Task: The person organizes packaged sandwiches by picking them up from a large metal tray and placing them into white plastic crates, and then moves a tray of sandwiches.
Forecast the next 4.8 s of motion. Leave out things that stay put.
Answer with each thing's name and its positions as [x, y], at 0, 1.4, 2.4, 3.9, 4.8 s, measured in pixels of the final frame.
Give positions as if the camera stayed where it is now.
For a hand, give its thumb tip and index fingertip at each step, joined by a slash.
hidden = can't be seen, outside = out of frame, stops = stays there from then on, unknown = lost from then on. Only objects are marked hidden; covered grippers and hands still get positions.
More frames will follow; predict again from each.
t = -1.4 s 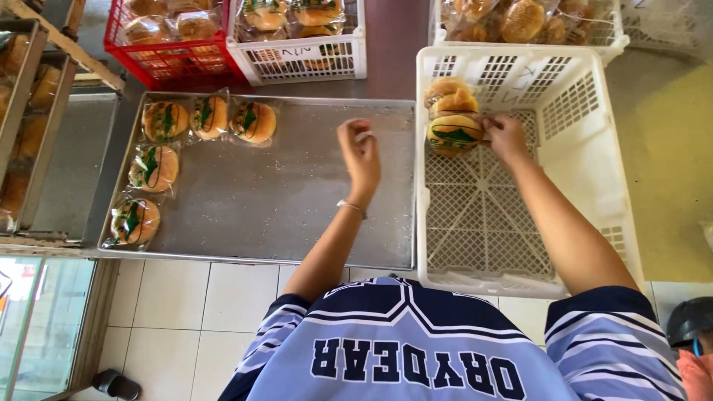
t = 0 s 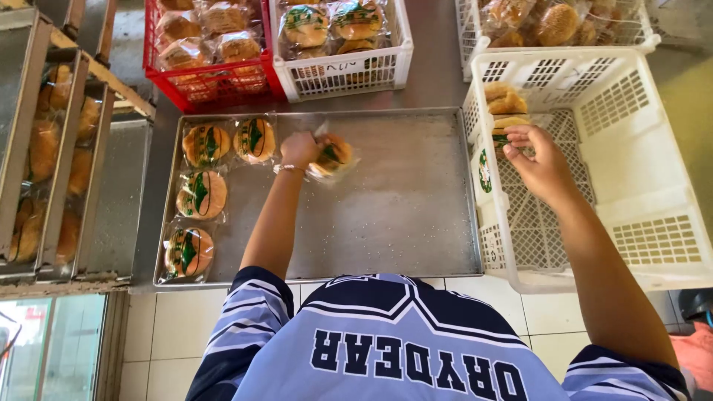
packaged bun with green print: [330, 156] [548, 156] [509, 155] stops
packaged bun with green print: [188, 252] [188, 252] [188, 252] [246, 176] [591, 173]
left hand: [326, 144]/[309, 146] [516, 127]/[509, 128] [412, 129]/[410, 124] [242, 187]/[234, 156] [541, 160]/[530, 107]
right hand: [505, 148]/[508, 132] [567, 135]/[557, 134] [528, 140]/[535, 126] [499, 242]/[500, 220] [602, 154]/[593, 148]

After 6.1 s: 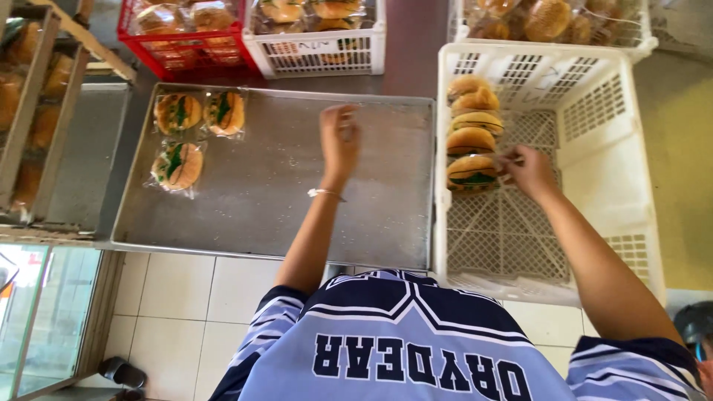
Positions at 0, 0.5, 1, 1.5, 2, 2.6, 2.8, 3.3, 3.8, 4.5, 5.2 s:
packaged bun with green print: [224, 113] [223, 116] [256, 124] [294, 141] [311, 137] [493, 179] [489, 186] [477, 189] [467, 183] stops
packaged bun with green print: [177, 165] [177, 165] [177, 165] [177, 165] [177, 165] [177, 165] [177, 165] [177, 165] [177, 165] [251, 181] [303, 201]
left hand: [354, 125]/[355, 106] [229, 131]/[204, 115] [233, 115]/[232, 130] [271, 129]/[264, 141] [289, 115]/[290, 111] [466, 153]/[459, 130] [463, 165]/[471, 162] [459, 173]/[465, 165] [320, 137]/[315, 113] [237, 200]/[234, 200] [285, 210]/[282, 187]
right hand: [502, 162]/[504, 159] [507, 164]/[517, 148] [474, 176]/[476, 162] [470, 184]/[473, 170] [478, 197]/[478, 183] [506, 182]/[508, 164] [500, 195]/[504, 177] [480, 198]/[497, 180] [525, 191]/[539, 177] [342, 245]/[341, 219] [334, 199]/[336, 199]

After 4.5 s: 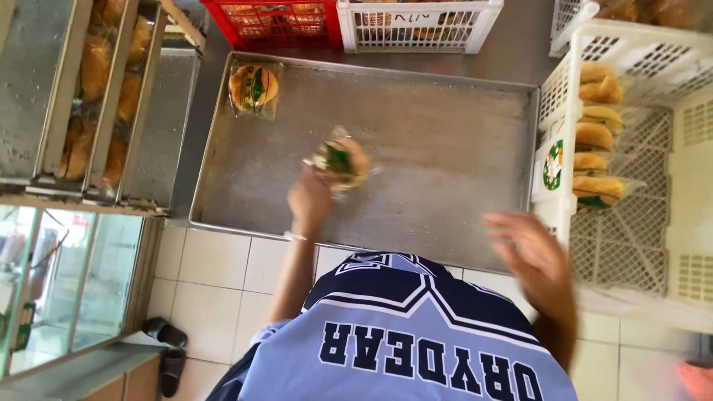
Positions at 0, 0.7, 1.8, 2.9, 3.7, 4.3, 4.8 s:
packaged bun with green print: [340, 163] [400, 188] [620, 208] [586, 203] stops
packaged bun with green print: [253, 88] [253, 88] [253, 88] [253, 88] [310, 113] [409, 190] [453, 159]
left hand: [323, 181]/[318, 181] [383, 197]/[378, 172] [576, 185]/[576, 189] [344, 104]/[323, 85] [323, 132]/[302, 120] [387, 198]/[377, 179] [416, 193]/[399, 141]
right hand: [493, 245]/[492, 218] [431, 188]/[429, 188] [635, 224]/[643, 197] outside [463, 224]/[464, 213] [429, 202]/[441, 180] [463, 189]/[486, 160]

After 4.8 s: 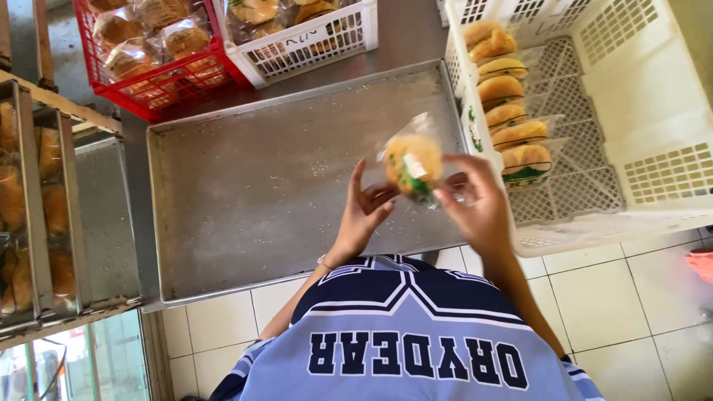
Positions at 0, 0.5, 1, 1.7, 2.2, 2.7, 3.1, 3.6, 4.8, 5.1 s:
packaged bun with green print: [413, 165] [584, 176] [572, 176] [550, 189] [550, 189] [567, 173] stops
empty metal baking tray: [306, 182] [306, 182] [306, 182] [306, 182] [306, 182] [306, 182] [343, 184] [341, 179] [317, 182] [308, 186]
left hand: [393, 206]/[361, 161] [516, 190]/[487, 130] [539, 182]/[550, 140] [547, 171]/[549, 158] [407, 162]/[404, 131] [220, 287]/[185, 297] [216, 275]/[198, 278] [216, 284]/[198, 281] [200, 293]/[204, 299] [190, 293]/[193, 298]
right hand: [432, 190]/[443, 157] [618, 195]/[615, 162] [590, 179]/[579, 170] [566, 187]/[560, 177] [573, 183]/[564, 170] [537, 221]/[527, 184] [483, 171]/[496, 145] [485, 163]/[499, 142] [487, 136]/[492, 130] [480, 137]/[484, 132]

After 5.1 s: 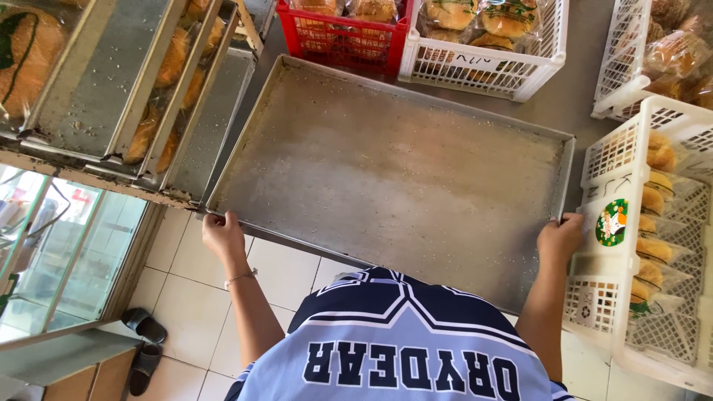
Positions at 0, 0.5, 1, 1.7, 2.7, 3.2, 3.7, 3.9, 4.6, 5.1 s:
empty metal baking tray: [396, 180] [372, 160] [346, 145] [236, 119] [198, 103] stops
metal tray full of packaged buns: [180, 116] [180, 116] [180, 116] [180, 116] [180, 116] [175, 88] [183, 92] [190, 95] [229, 101] [321, 134]
left hand: [228, 216]/[228, 222] [216, 210]/[201, 212] [211, 203]/[185, 200] [233, 198]/[197, 199] [220, 174]/[207, 157] [214, 178]/[201, 162] [221, 179]/[209, 169] [224, 177]/[212, 162] [247, 217]/[219, 179] [204, 187]/[217, 179]
right hand: [556, 220]/[563, 218] [535, 196]/[544, 194] [510, 173]/[519, 170] [354, 163]/[367, 142] [197, 150]/[202, 135] [154, 145]/[172, 143] [184, 155]/[196, 150] [210, 158]/[220, 152] [347, 182]/[354, 174] [479, 226]/[476, 224]

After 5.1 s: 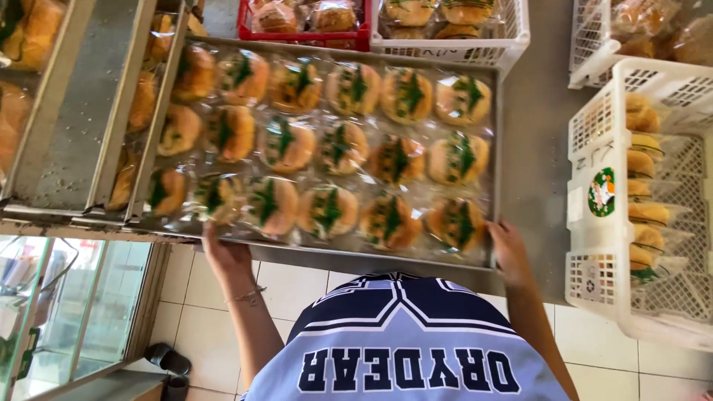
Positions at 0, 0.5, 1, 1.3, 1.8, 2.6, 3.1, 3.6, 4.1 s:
metal tray full of packaged buns: [312, 153] [389, 185] [409, 189] [421, 194] stops
packaged bun with green print: [456, 223] [456, 223] [456, 223] [456, 223] [505, 266] outside [670, 299] [647, 303] [671, 310]
packaged bun with green print: [458, 159] [458, 159] [458, 159] [458, 159] [458, 159] [458, 159] [458, 159] [458, 159] [523, 207]
left hand: [205, 226]/[216, 214] [291, 245]/[288, 237] [314, 259]/[317, 283] [439, 229]/[424, 224] [533, 254]/[531, 239] outside [664, 294]/[684, 289] [647, 297]/[648, 290] [534, 199]/[529, 193]
right hand: [488, 219]/[484, 216] [547, 270]/[540, 267] [557, 274]/[566, 254] [553, 284]/[549, 261] outside/[697, 328] outside [705, 320]/outside [690, 310]/[682, 306] outside/[677, 347]

